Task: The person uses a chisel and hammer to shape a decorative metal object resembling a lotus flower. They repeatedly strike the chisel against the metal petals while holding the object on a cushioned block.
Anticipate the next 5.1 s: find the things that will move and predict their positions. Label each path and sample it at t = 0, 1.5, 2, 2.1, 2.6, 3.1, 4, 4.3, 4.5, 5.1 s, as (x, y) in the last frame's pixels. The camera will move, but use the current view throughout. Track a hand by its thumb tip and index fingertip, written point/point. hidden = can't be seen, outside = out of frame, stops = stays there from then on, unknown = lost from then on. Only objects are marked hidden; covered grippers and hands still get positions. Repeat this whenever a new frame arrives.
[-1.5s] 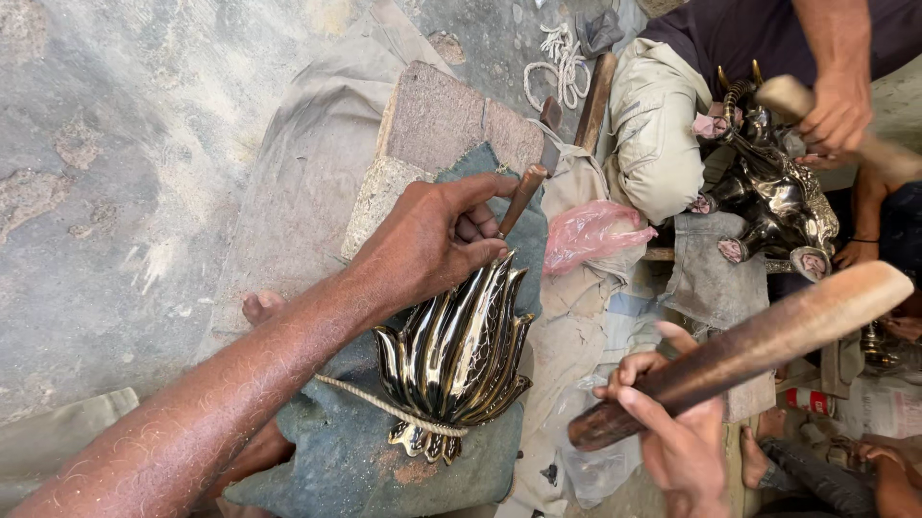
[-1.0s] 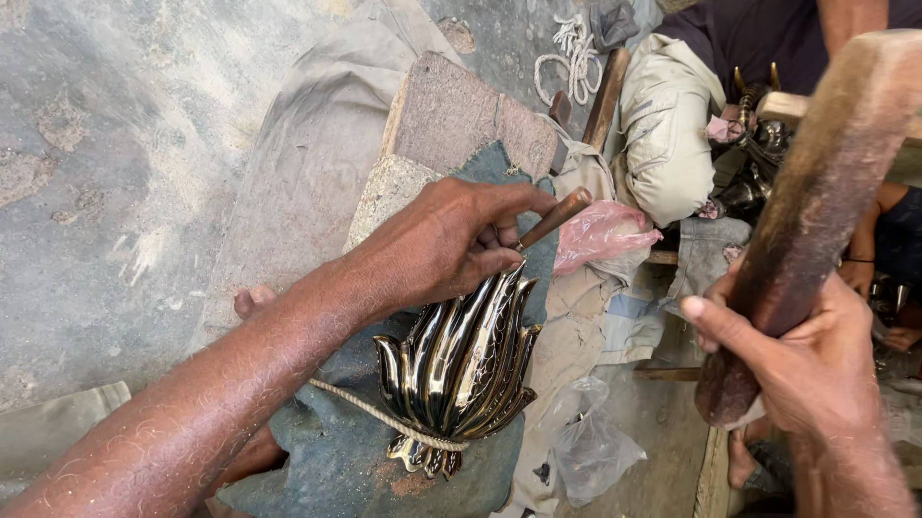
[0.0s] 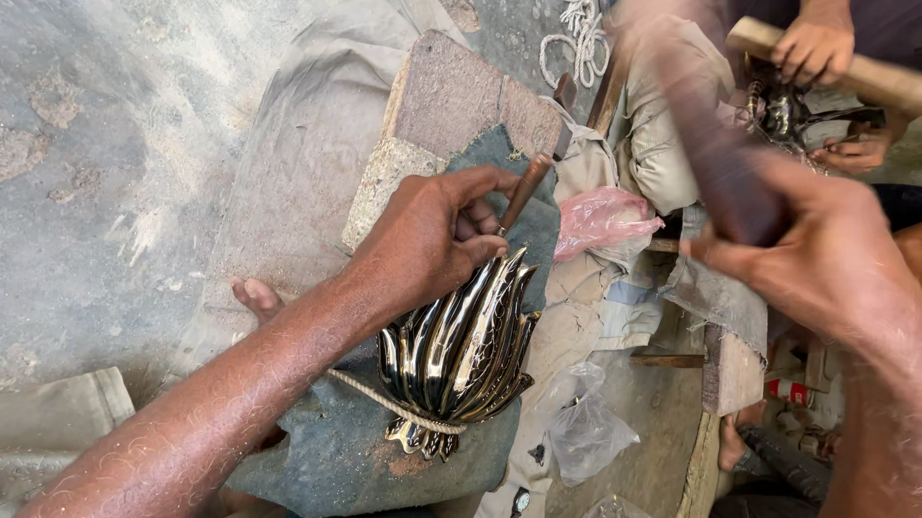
small brown-handled chisel: (523, 194) (541, 193) (557, 238) (559, 254) (566, 293) (554, 230) (537, 216) (507, 199) (494, 190) (509, 187)
wooden mallet stick: (702, 132) (698, 180) (650, 271) (712, 307) (740, 396) (792, 345) (785, 192) (718, 132) (687, 108) (718, 150)
left hand: (500, 251)/(516, 186) (511, 241)/(529, 199) (515, 252)/(556, 224) (513, 262)/(558, 238) (510, 301)/(569, 276) (516, 272)/(551, 219) (500, 264)/(530, 204) (489, 260)/(500, 204) (484, 257)/(483, 209) (495, 248)/(504, 207)
right hand: (691, 262)/(697, 186) (689, 295)/(705, 202) (632, 345)/(657, 303) (629, 350)/(667, 318) (614, 390)/(635, 385) (666, 393)/(704, 344) (696, 301)/(722, 256) (697, 263)/(709, 200) (695, 192)/(685, 157) (687, 211)/(722, 137)

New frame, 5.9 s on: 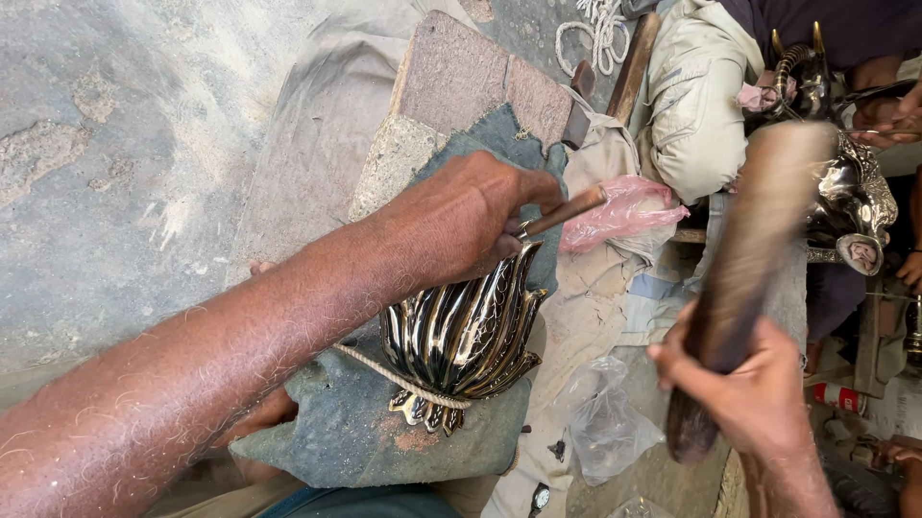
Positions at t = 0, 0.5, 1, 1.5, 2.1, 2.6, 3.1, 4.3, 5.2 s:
small brown-handled chisel: (560, 214) (569, 266) (557, 219) (546, 207) (542, 194) (500, 172) (488, 167) (569, 258) (553, 220)
wooden mallet stick: (742, 281) (704, 352) (773, 392) (768, 259) (669, 221) (633, 160) (632, 133) (751, 332) (797, 336)
left hand: (521, 252)/(554, 208) (513, 271)/(571, 246) (509, 236)/(548, 218) (505, 244)/(546, 199) (503, 238)/(536, 186) (487, 234)/(486, 196) (479, 229)/(476, 194) (511, 274)/(571, 240) (512, 262)/(551, 222)
right hand: (652, 356)/(666, 323) (611, 389)/(635, 375) (658, 396)/(692, 376) (688, 338)/(723, 306) (692, 309)/(710, 240) (695, 241)/(690, 174) (697, 217)/(694, 137) (651, 370)/(674, 351) (672, 384)/(710, 332)

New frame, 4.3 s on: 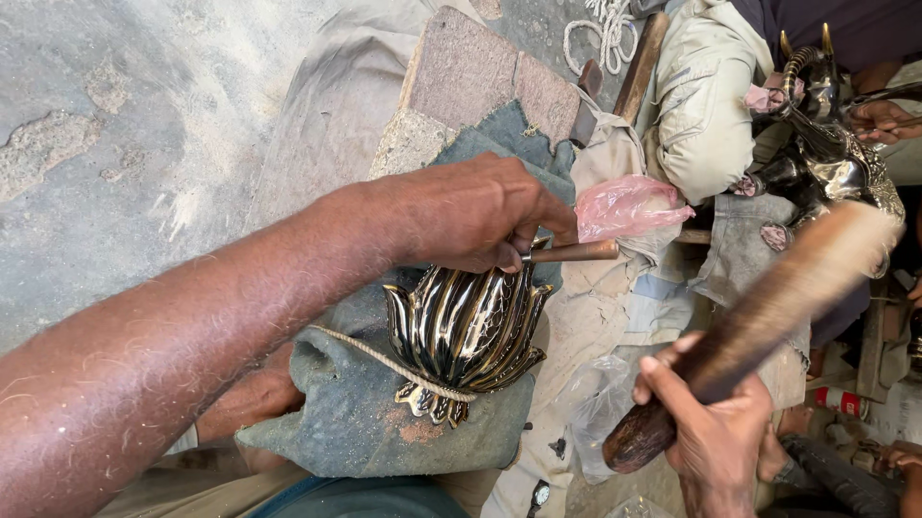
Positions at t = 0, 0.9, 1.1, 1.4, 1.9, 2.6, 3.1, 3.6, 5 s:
small brown-handled chisel: (571, 253) (555, 215) (556, 217) (555, 225) (547, 206) (506, 187) (486, 181) (524, 184) (568, 277)
wooden mallet stick: (749, 331) (794, 335) (713, 282) (757, 258) (773, 203) (692, 136) (707, 96) (742, 144) (682, 364)
left hand: (513, 268)/(572, 236) (513, 256)/(553, 217) (509, 254)/(552, 220) (505, 254)/(550, 223) (501, 245)/(537, 202) (481, 240)/(494, 209) (473, 241)/(467, 218) (499, 233)/(513, 198) (502, 275)/(563, 265)
right hand: (650, 368)/(673, 349) (670, 381)/(709, 329) (658, 356)/(690, 318) (693, 332)/(723, 296) (702, 290)/(740, 245) (680, 227)/(689, 174) (671, 153)/(690, 90) (697, 183)/(722, 125) (617, 394)/(636, 382)

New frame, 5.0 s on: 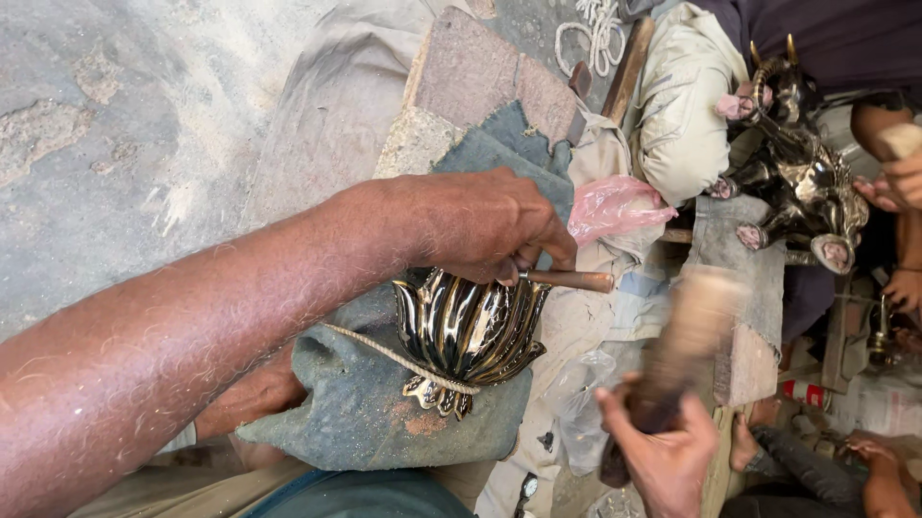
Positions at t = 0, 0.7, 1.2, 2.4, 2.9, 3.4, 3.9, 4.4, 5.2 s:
small brown-handled chisel: (569, 279) (578, 210) (563, 226) (504, 188) (496, 183) (544, 203) (558, 227) (569, 257) (547, 294)
wooden mallet stick: (673, 367) (729, 391) (716, 313) (633, 172) (688, 94) (754, 187) (689, 250) (674, 326) (645, 369)
left hand: (505, 276)/(564, 268) (564, 233)/(588, 233) (520, 266)/(564, 221) (493, 246)/(501, 208) (488, 244)/(485, 215) (514, 250)/(534, 196) (518, 240)/(551, 222) (511, 285)/(572, 247) (506, 302)/(559, 280)
right hand: (610, 396)/(629, 384) (617, 390)/(645, 375) (642, 372)/(683, 312) (684, 249)/(683, 186) (676, 204)/(671, 130) (664, 255)/(682, 200) (630, 313)/(643, 277) (607, 382)/(621, 357) (627, 399)/(658, 391)

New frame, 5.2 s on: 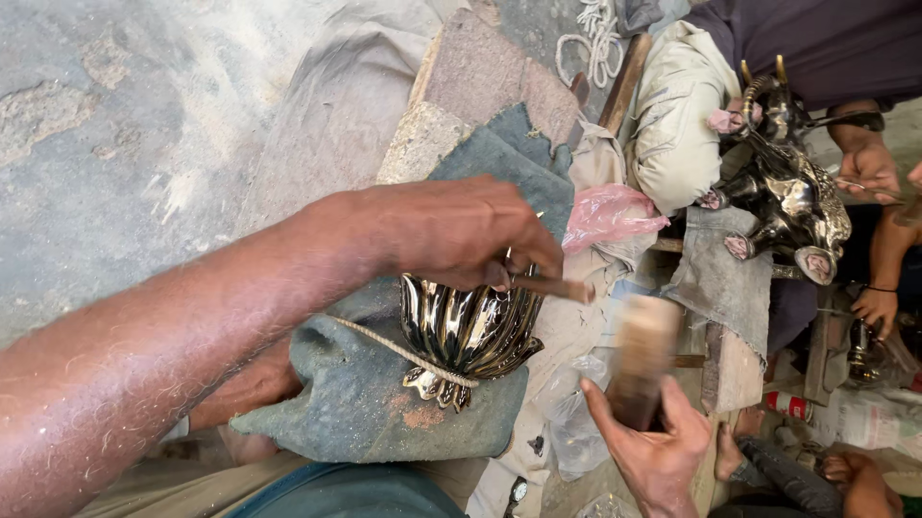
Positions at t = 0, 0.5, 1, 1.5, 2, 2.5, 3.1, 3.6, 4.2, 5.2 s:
small brown-handled chisel: (550, 286) (544, 209) (538, 197) (498, 187) (483, 186) (545, 203) (548, 214) (564, 254) (563, 281) (547, 224)
wooden mallet stick: (641, 367) (698, 280) (666, 230) (649, 132) (745, 87) (767, 211) (667, 238) (712, 313) (638, 355) (754, 298)
left hand: (509, 294)/(562, 273) (515, 254)/(545, 202) (508, 246)/(540, 190) (489, 246)/(492, 202) (480, 246)/(467, 219) (509, 247)/(537, 193) (515, 238)/(546, 214) (512, 270)/(561, 238) (510, 294)/(570, 269) (511, 266)/(547, 216)
right hand: (623, 396)/(653, 389) (648, 354)/(680, 304) (689, 307)/(705, 247) (673, 237)/(667, 171) (669, 150)/(691, 90) (680, 244)/(696, 195) (631, 303)/(635, 267) (624, 371)/(635, 355) (609, 405)/(620, 386) (661, 367)/(699, 320)

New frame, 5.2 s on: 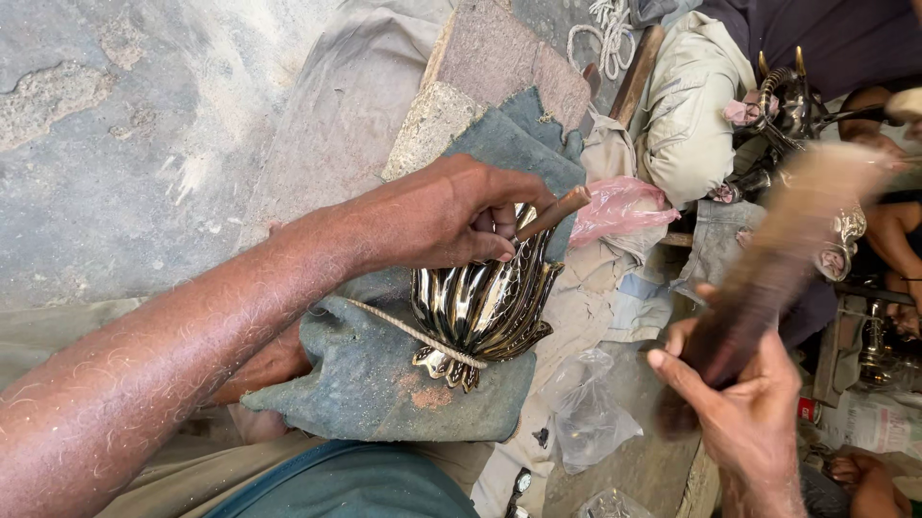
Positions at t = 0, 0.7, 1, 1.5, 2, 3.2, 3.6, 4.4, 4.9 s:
small brown-handled chisel: (550, 216) (540, 204) (509, 188) (481, 182) (536, 197) (563, 275) (562, 290) (542, 218) (533, 208)
wooden mallet stick: (756, 288) (764, 164) (672, 167) (759, 89) (760, 217) (746, 382) (644, 362) (695, 481) (765, 321)
left hand: (515, 258)/(549, 209) (504, 252)/(532, 198) (493, 248)/(507, 205) (481, 242)/(464, 221) (504, 247)/(522, 199) (508, 293)/(571, 258) (504, 295)/(564, 274) (524, 243)/(562, 231) (501, 254)/(535, 193)
right hand: (664, 357)/(702, 311) (695, 302)/(708, 243) (685, 261)/(693, 190) (675, 175)/(682, 99) (679, 243)/(692, 202) (639, 387)/(672, 369) (615, 412)/(632, 397) (597, 403)/(615, 389) (653, 359)/(685, 318)

